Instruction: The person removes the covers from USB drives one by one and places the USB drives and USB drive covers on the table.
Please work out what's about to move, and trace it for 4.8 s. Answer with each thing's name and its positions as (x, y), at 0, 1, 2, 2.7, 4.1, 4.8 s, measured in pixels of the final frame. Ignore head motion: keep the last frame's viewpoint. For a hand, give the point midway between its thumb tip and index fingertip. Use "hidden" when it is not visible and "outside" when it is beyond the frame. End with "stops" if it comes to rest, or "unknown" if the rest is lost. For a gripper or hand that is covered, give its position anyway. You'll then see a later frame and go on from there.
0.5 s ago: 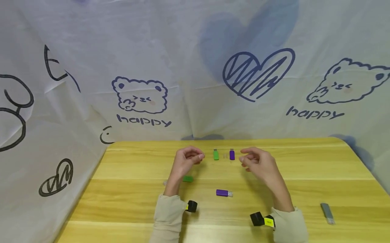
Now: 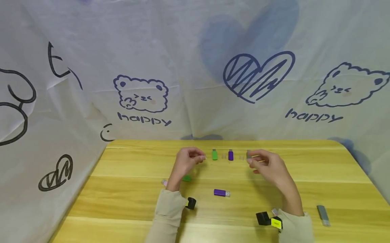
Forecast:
right hand: (244, 156) (279, 155) (270, 155) (263, 156) (265, 209) (266, 209)

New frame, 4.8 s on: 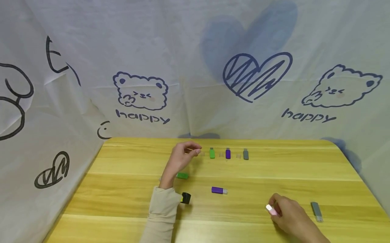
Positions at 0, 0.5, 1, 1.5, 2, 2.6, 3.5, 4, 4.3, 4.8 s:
pink USB drive: (273, 211) (269, 197) (252, 167) (237, 154) (233, 153) (229, 151) (221, 155) stops
clear USB cover: (269, 207) (265, 193) (249, 163) (234, 150) (230, 147) (226, 146) (219, 151) stops
left hand: (199, 148) (199, 148) (202, 148) (206, 149) (209, 149) (211, 149) stops
right hand: (263, 206) (259, 193) (245, 164) (231, 151) (227, 148) (224, 148) (217, 151) stops

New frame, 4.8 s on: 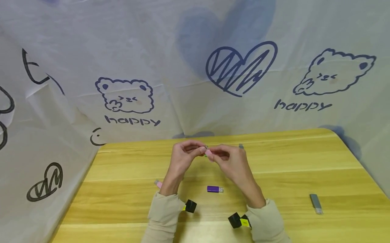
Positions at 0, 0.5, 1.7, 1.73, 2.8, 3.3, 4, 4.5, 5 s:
pink USB drive: (209, 153) (211, 154) (242, 149) (243, 148) (262, 149) stops
clear USB cover: (205, 148) (207, 148) (192, 145) (192, 145) (192, 145) (194, 145) (205, 149) (237, 148) (250, 147)
left hand: (203, 146) (205, 147) (189, 142) (190, 142) (189, 142) (192, 143) (205, 148) (233, 147) (247, 146)
right hand: (206, 151) (209, 151) (239, 145) (240, 144) (257, 146) (259, 142) (280, 147) (314, 151) (323, 154)

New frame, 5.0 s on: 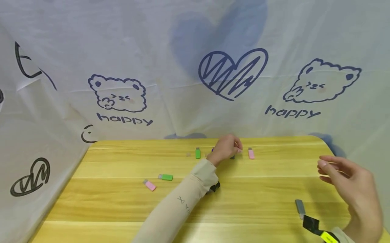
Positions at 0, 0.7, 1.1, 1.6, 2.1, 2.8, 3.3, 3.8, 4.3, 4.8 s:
left hand: (238, 149) (241, 153) (241, 149) (227, 142) (208, 143) (195, 145) (189, 142) (187, 142) stops
right hand: (309, 159) (309, 159) (305, 159) (298, 157) (293, 156) (284, 156) (272, 166) (235, 177) (201, 186) (194, 186)

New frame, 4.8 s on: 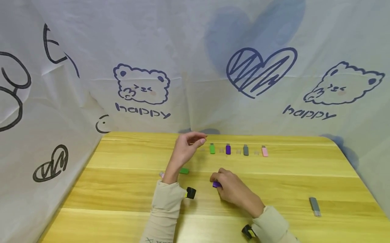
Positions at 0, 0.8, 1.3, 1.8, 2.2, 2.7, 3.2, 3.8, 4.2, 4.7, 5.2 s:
purple USB drive: (218, 185) (231, 159) (240, 153) (236, 152) (233, 152) (230, 153) (229, 154) (229, 155) (228, 155) (227, 155) (229, 158)
clear USB cover: hidden (231, 167) (235, 159) (230, 153) (227, 151) (225, 151) (225, 151) (224, 151) (224, 150) (223, 150) (212, 142)
left hand: (204, 137) (208, 140) (214, 143) (222, 147) (224, 148) (224, 148) (225, 148) (224, 147) (223, 147) (222, 147) (212, 140)
right hand: (211, 181) (226, 154) (237, 147) (235, 148) (233, 150) (229, 151) (227, 152) (226, 153) (226, 154) (226, 154) (229, 158)

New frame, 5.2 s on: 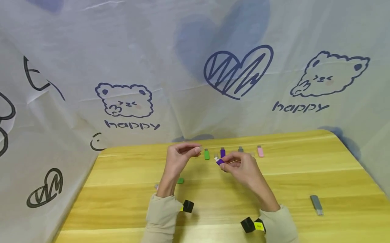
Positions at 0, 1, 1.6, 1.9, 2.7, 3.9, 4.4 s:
purple USB drive: (220, 163) (216, 164) (211, 168) (209, 171) stops
clear USB cover: (202, 148) (193, 147) (192, 146) (191, 147) (197, 155) (199, 172) (198, 172)
left hand: (200, 146) (191, 146) (190, 145) (190, 146) (195, 153) (198, 168) (197, 166)
right hand: (219, 162) (214, 160) (208, 163) (206, 165) (213, 166) (275, 159) (275, 159)

